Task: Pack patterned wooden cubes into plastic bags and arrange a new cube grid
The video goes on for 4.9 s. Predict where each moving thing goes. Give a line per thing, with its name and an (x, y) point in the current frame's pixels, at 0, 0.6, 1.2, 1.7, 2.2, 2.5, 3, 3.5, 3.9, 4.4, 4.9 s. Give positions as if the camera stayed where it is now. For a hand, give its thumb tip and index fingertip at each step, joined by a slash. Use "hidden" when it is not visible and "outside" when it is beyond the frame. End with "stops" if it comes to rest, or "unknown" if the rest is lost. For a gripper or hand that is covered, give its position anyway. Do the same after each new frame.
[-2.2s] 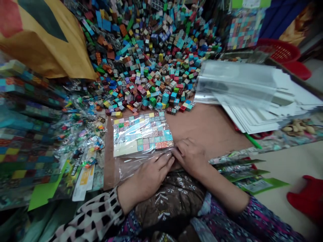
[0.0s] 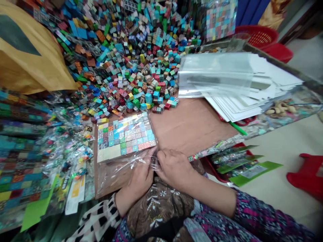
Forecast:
left hand: (151, 163)/(157, 147) (147, 163)/(152, 148) (147, 160)/(150, 146) (149, 166)/(154, 155) (150, 161)/(156, 158) (149, 163)/(155, 161) (143, 172)/(151, 169) (144, 178)/(152, 173) (151, 180)/(162, 171) (151, 182)/(160, 168) unknown
right hand: (158, 163)/(160, 161) (156, 164)/(155, 166) (155, 168)/(155, 170) (155, 179)/(160, 180) (157, 115)/(154, 111) (155, 114)/(157, 114) (155, 113)/(153, 109) (156, 112)/(153, 109) (157, 110)/(153, 108) (154, 113)/(153, 109) (162, 107)/(160, 103)

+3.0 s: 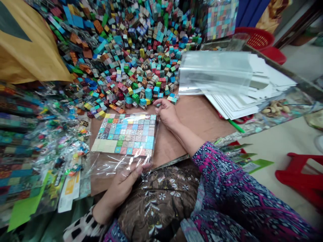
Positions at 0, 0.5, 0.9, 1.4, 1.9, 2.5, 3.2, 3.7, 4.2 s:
clear plastic bag packed with patterned cubes: (126, 136) (126, 136) (128, 134) (128, 135) (129, 134) (129, 135) stops
left hand: (143, 168)/(149, 165) (143, 174)/(151, 169) (151, 176)/(161, 167) (151, 178)/(160, 164) unknown
right hand: (155, 109)/(153, 105) (156, 108)/(153, 105) (156, 106)/(153, 104) (153, 109)/(153, 105) (162, 102)/(161, 99) (146, 113)/(152, 101) (144, 115)/(152, 105) (146, 115)/(153, 104) (144, 120)/(150, 104)

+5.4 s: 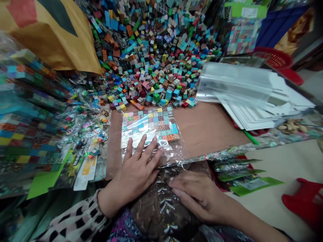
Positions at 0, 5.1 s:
left hand: (158, 169)/(162, 150) (158, 156)/(163, 156)
right hand: (178, 191)/(168, 190) (148, 157)/(149, 157)

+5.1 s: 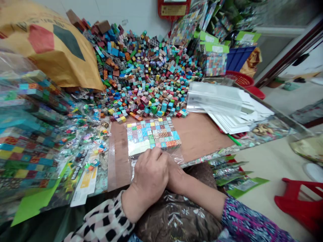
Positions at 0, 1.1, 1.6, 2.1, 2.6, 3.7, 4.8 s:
left hand: (162, 159)/(166, 160) (172, 163)/(175, 164) (165, 163)/(167, 162) (180, 190)/(185, 192) (175, 161)/(182, 156) (177, 149)/(177, 149) (178, 151)/(180, 152)
right hand: (151, 164)/(151, 163) (160, 165)/(152, 152) (169, 175)/(163, 168) (180, 157)/(176, 158) (184, 159)/(184, 164) (175, 169)/(175, 172) (171, 176)/(171, 178)

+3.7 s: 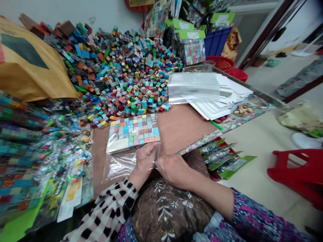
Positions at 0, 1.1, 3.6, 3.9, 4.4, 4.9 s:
clear plastic bag packed with patterned cubes: (133, 134) (137, 133) (138, 141) (140, 140) (139, 140) (125, 125)
left hand: (159, 146)/(161, 146) (160, 147)/(163, 148) (129, 197)/(140, 187) (123, 183)/(107, 172) (108, 184)/(115, 176) (46, 83)/(54, 97)
right hand: (159, 166)/(161, 168) (156, 173)/(158, 175) (147, 181)/(138, 179) (170, 180)/(171, 169) (178, 169)/(167, 162) (169, 68)/(156, 56)

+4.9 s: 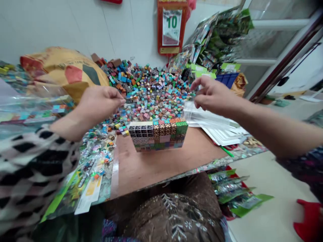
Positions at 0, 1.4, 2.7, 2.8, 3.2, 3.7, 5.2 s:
clear plastic bag packed with patterned cubes: (158, 134) (157, 139) (163, 144) (163, 144) stops
left hand: (122, 100)/(120, 108) (145, 131)/(142, 129) (133, 128)/(138, 128) (133, 128)/(139, 129) (145, 137)/(139, 134) (125, 149)/(115, 138) (111, 157)/(99, 145)
right hand: (197, 101)/(189, 92) (173, 125)/(178, 127) (170, 146)/(171, 135) (170, 146)/(171, 134) (170, 147)/(170, 136) (168, 154)/(169, 147) (168, 156)/(168, 149)

